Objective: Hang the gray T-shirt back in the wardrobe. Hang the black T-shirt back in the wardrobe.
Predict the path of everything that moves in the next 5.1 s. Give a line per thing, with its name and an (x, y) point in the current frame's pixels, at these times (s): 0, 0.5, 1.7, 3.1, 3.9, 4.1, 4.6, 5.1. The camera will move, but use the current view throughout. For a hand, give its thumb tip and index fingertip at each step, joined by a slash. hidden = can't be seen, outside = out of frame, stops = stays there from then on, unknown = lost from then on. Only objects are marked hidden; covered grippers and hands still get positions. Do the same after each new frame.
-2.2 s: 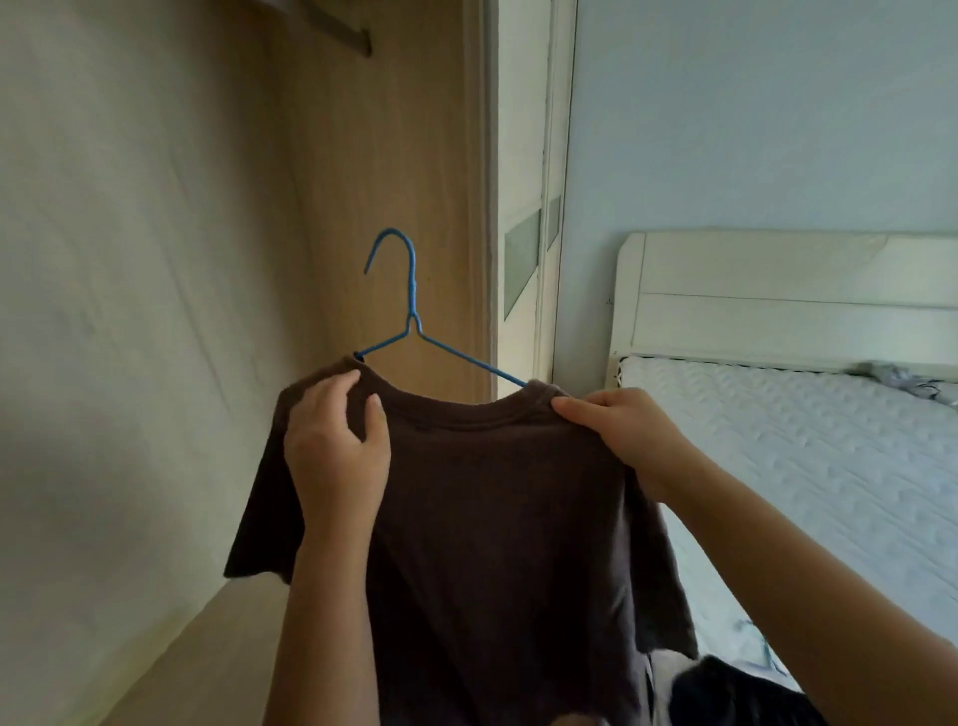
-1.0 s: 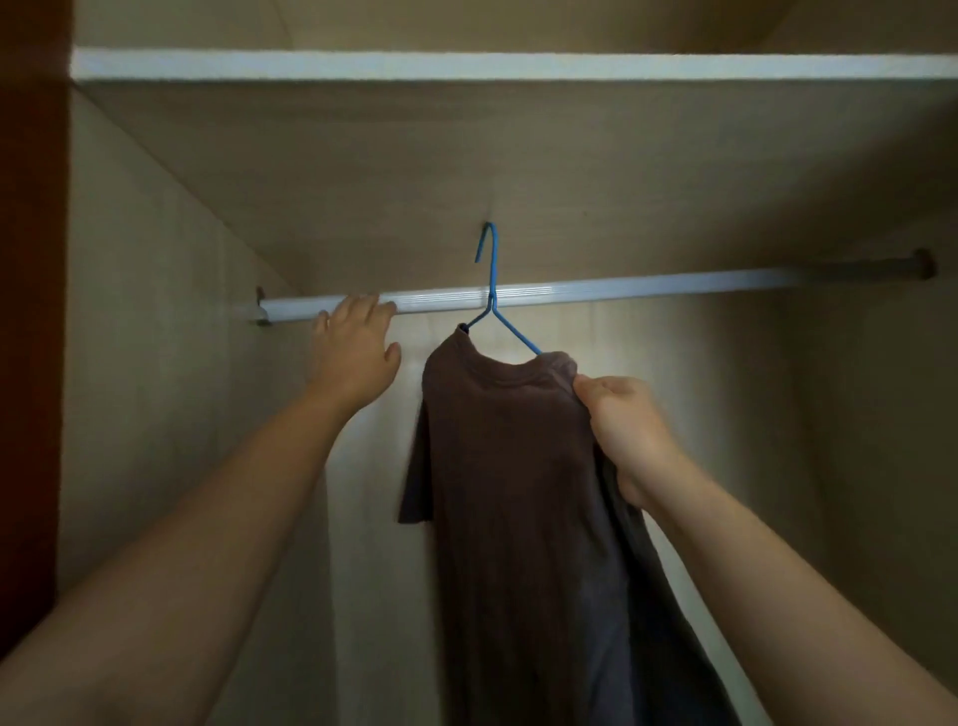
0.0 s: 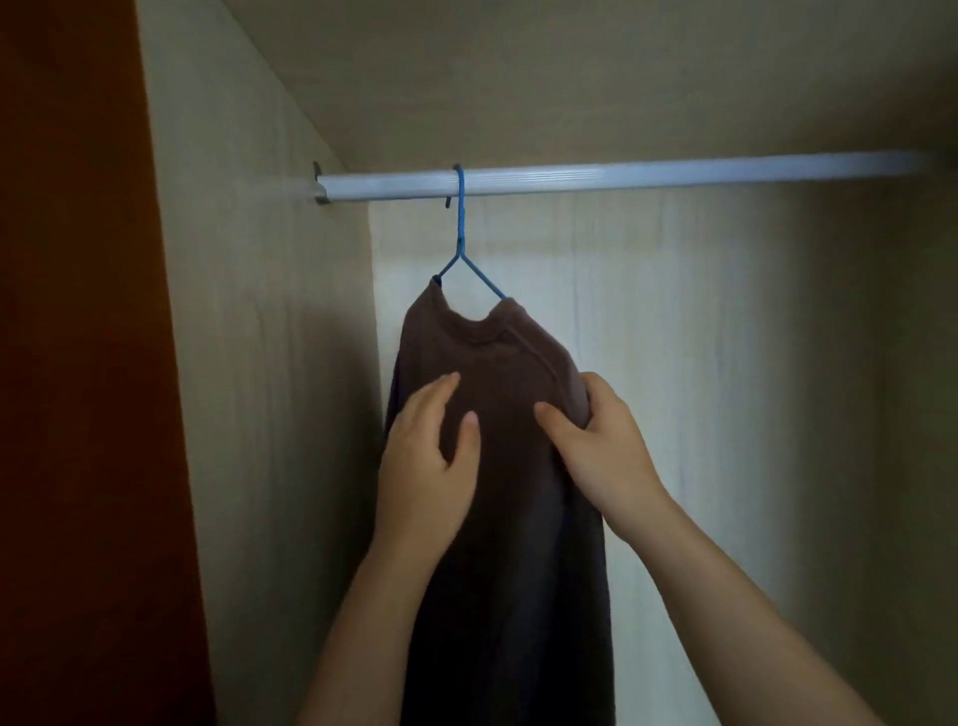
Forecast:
gray T-shirt on blue hanger: (501, 524) (490, 575) outside stops
left hand: (469, 411)/(460, 366) (564, 686)/(561, 614) unknown
right hand: (538, 392)/(539, 392) (646, 680)/(657, 662) unknown

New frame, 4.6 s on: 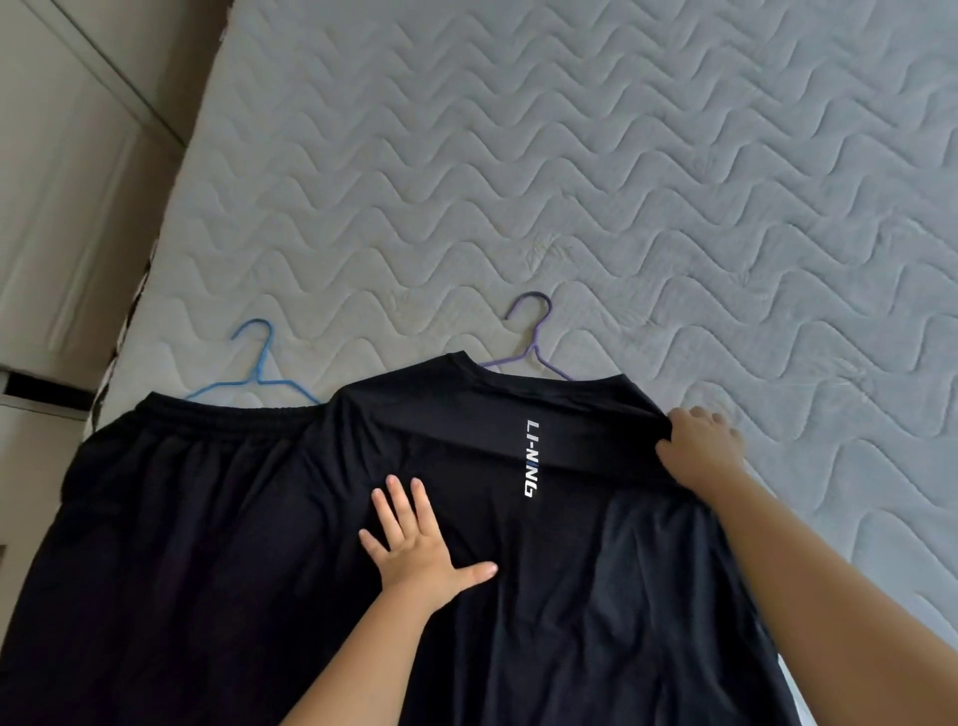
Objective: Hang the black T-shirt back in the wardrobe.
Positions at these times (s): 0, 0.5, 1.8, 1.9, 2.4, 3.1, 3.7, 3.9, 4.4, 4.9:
black Li-Ning T-shirt on purple hanger: (546, 554) (560, 619) hidden hidden hidden hidden hidden hidden hidden hidden
left hand: (499, 560)/(408, 480) (441, 516)/(386, 455) unknown
right hand: (663, 439)/(674, 425) (750, 493)/(729, 457) unknown

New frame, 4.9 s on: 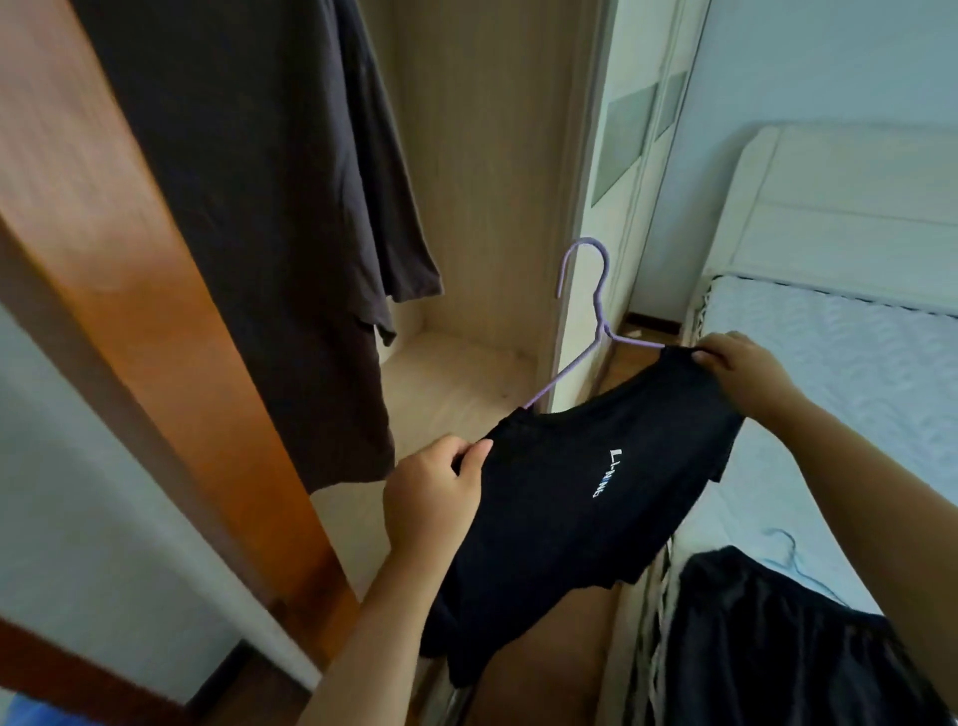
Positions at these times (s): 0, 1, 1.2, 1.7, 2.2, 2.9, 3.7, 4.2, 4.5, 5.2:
gray T-shirt on blue hanger: (277, 210) (277, 210) (277, 210) (277, 210) (308, 102) (263, 128) (194, 25) (242, 152) stops
black Li-Ning T-shirt on purple hanger: (576, 501) (575, 340) (590, 301) (499, 156) (409, 80) (319, 108) (365, 134) (372, 129) stops
left hand: (482, 437)/(469, 469) (458, 279)/(451, 288) (491, 230)/(478, 220) outside outside outside (320, 113)/(239, 14) (424, 382)/(383, 349) (474, 502)/(461, 489) (484, 670)/(486, 658)
right hand: (697, 351)/(692, 350) (633, 242)/(652, 257) (604, 203)/(615, 227) (492, 17)/(481, 41) outside outside (402, 132)/(405, 116) (545, 367)/(544, 365) (615, 498)/(618, 498) outside

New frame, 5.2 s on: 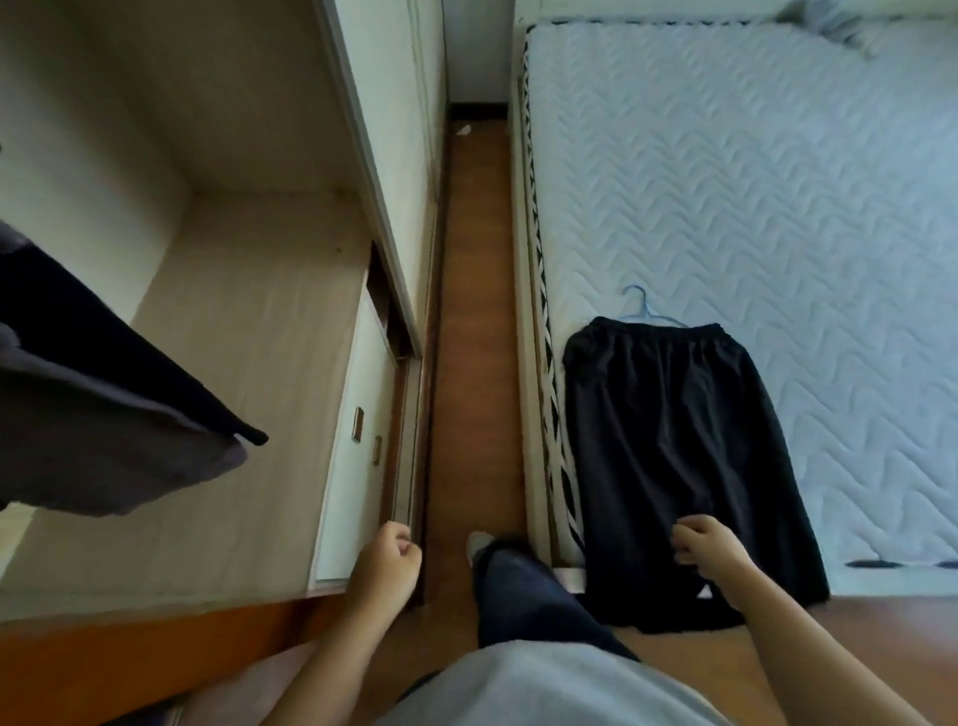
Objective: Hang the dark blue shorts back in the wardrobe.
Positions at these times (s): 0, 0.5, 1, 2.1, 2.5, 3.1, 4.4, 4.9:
left hand: (411, 543)/(410, 528) (446, 708)/(449, 705) outside outside outside outside outside outside
right hand: (675, 533)/(673, 528) outside outside outside outside outside outside outside

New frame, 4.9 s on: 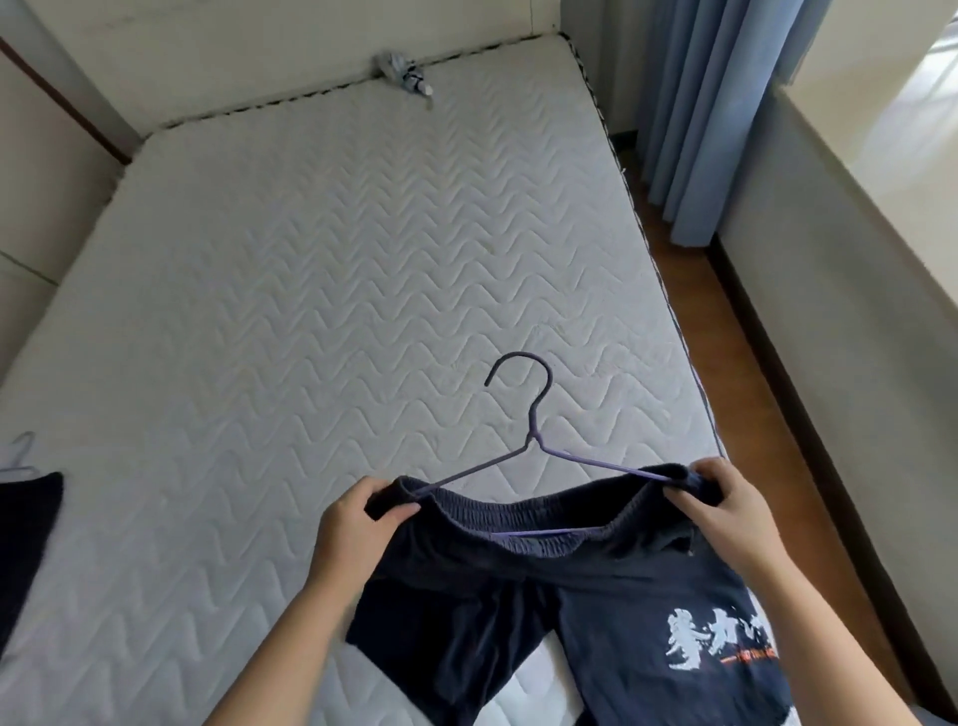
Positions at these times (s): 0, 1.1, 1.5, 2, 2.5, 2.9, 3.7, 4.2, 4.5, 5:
dark blue printed shorts on purple hanger: (561, 591) outside outside outside outside outside outside outside outside outside
left hand: (414, 504)/(400, 496) outside outside outside outside outside outside outside outside outside
right hand: (668, 492)/(680, 479) outside outside outside outside outside outside outside outside outside

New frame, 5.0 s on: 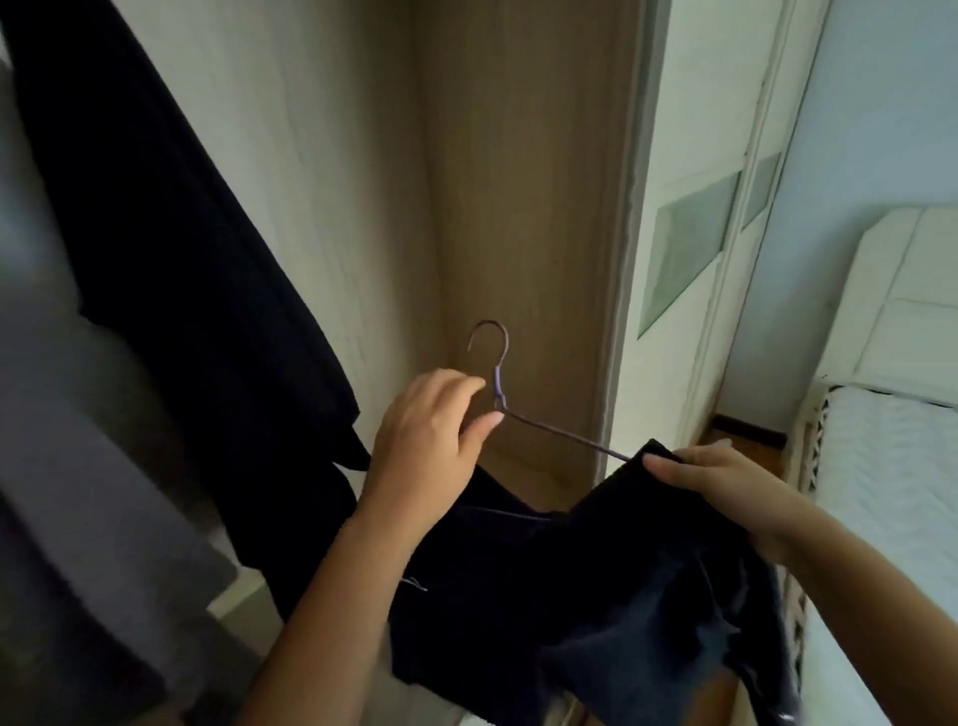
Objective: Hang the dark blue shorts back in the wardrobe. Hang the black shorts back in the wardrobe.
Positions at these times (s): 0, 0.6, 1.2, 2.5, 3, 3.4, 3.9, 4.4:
black Li-Ning T-shirt on purple hanger: (210, 329) (210, 329) (187, 286) (220, 319) (176, 244) stops
dark blue printed shorts on purple hanger: (591, 606) (453, 332) (356, 212) (360, 265) (401, 290) (411, 389) stops
left hand: (495, 406)/(479, 384) (310, 59)/outside outside (193, 90)/outside (332, 396)/(284, 329) (410, 614)/(403, 580) outside outside
right hand: (637, 462)/(636, 490) (469, 177)/(463, 219) outside (339, 95)/(347, 86) (441, 396)/(446, 387) (551, 651)/(547, 658) outside outside

